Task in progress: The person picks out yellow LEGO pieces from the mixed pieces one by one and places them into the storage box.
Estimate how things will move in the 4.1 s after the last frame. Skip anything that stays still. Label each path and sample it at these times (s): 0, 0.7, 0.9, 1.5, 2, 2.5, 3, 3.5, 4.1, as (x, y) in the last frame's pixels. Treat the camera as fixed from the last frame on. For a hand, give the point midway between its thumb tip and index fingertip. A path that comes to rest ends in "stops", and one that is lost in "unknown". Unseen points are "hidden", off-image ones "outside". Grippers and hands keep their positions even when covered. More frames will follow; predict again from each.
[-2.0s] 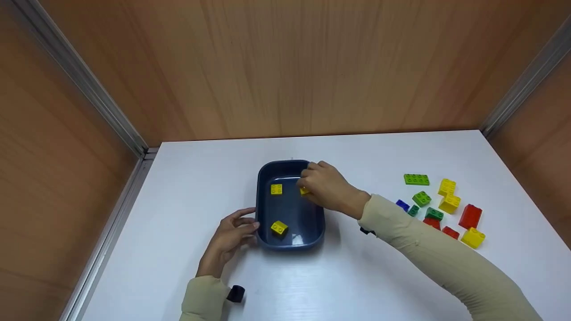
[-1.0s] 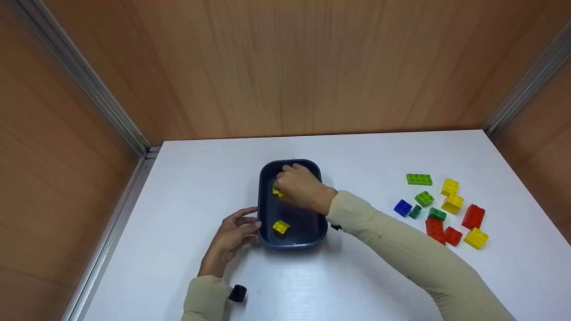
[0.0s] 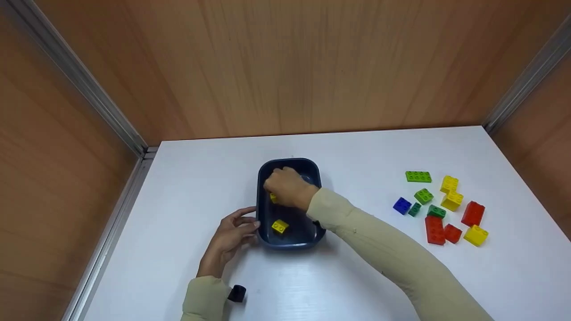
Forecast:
right hand: (266, 195) (265, 199) (265, 200) (266, 203) (273, 200) (285, 197) (305, 193) (328, 188) (351, 186)

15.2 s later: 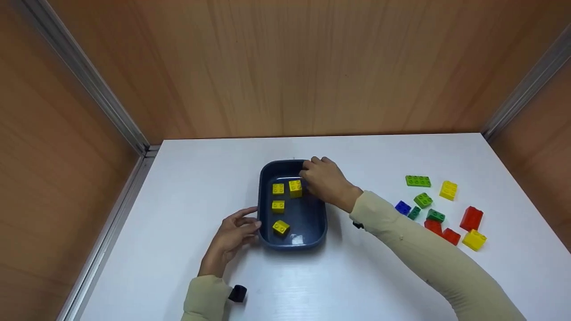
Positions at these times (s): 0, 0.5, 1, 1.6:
right hand: (299, 180) (316, 177) (339, 178) (370, 180)

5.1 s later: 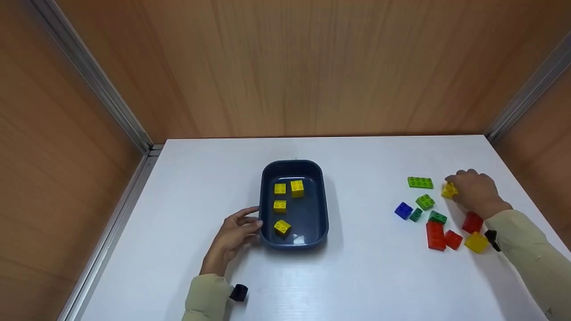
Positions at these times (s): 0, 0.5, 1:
yellow rectangular LEGO brick: (449, 190) (444, 184) (429, 180)
right hand: (447, 192) (441, 186) (426, 181)

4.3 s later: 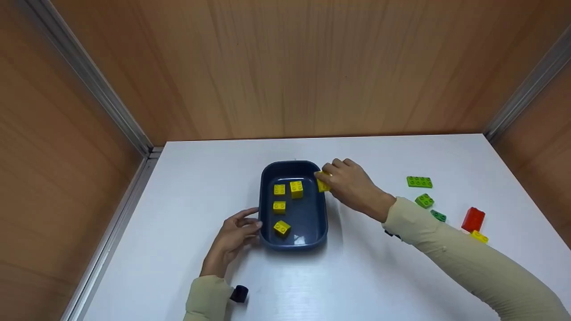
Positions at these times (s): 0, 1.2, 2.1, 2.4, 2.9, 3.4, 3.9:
yellow rectangular LEGO brick: (323, 182) (297, 203) stops
right hand: (318, 181) (289, 198) (290, 204) (292, 204) (294, 204) (299, 200) (325, 191)

